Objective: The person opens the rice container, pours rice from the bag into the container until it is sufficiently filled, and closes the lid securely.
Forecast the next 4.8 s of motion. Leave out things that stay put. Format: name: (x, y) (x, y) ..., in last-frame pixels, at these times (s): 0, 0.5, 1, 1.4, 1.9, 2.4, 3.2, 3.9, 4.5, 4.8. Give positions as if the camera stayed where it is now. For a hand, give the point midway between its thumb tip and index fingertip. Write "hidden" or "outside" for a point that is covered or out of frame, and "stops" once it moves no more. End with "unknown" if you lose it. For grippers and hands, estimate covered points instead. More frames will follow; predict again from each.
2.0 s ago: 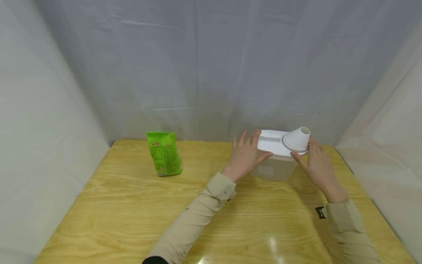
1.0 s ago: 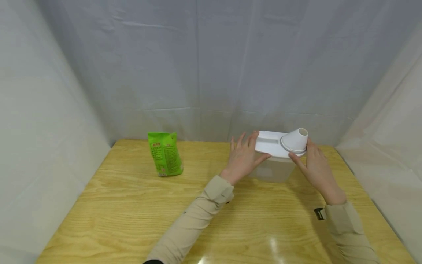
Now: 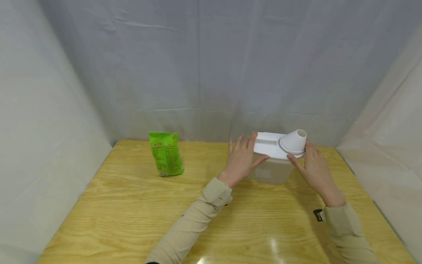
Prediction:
clear rice container with white lid: (275, 158) (274, 159) (273, 160) (272, 160) (271, 162) (270, 161) (266, 162) (264, 163) stops
left hand: (255, 144) (254, 145) (254, 145) (252, 146) (251, 147) (249, 147) (246, 147) (244, 148) (242, 149) unknown
right hand: (289, 146) (288, 147) (287, 147) (286, 148) (285, 148) (284, 148) (281, 149) (278, 149) stops

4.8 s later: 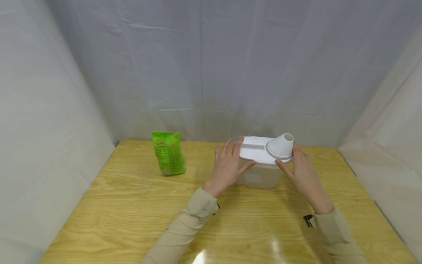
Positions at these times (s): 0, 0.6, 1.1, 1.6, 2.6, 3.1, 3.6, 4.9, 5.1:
clear rice container with white lid: (262, 163) (260, 163) (259, 163) (257, 165) (251, 167) (249, 167) (246, 169) (238, 170) (237, 170)
right hand: (277, 151) (275, 151) (274, 152) (272, 153) (269, 154) (267, 155) (265, 156) (256, 157) (255, 157)

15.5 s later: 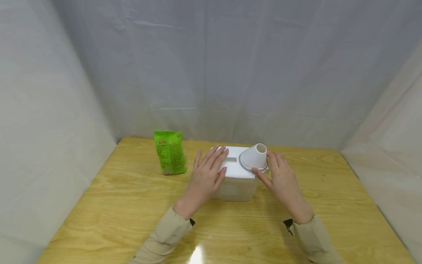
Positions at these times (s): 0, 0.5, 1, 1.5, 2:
right hand: (251, 160) (255, 160) (263, 158) (263, 161) (260, 161)

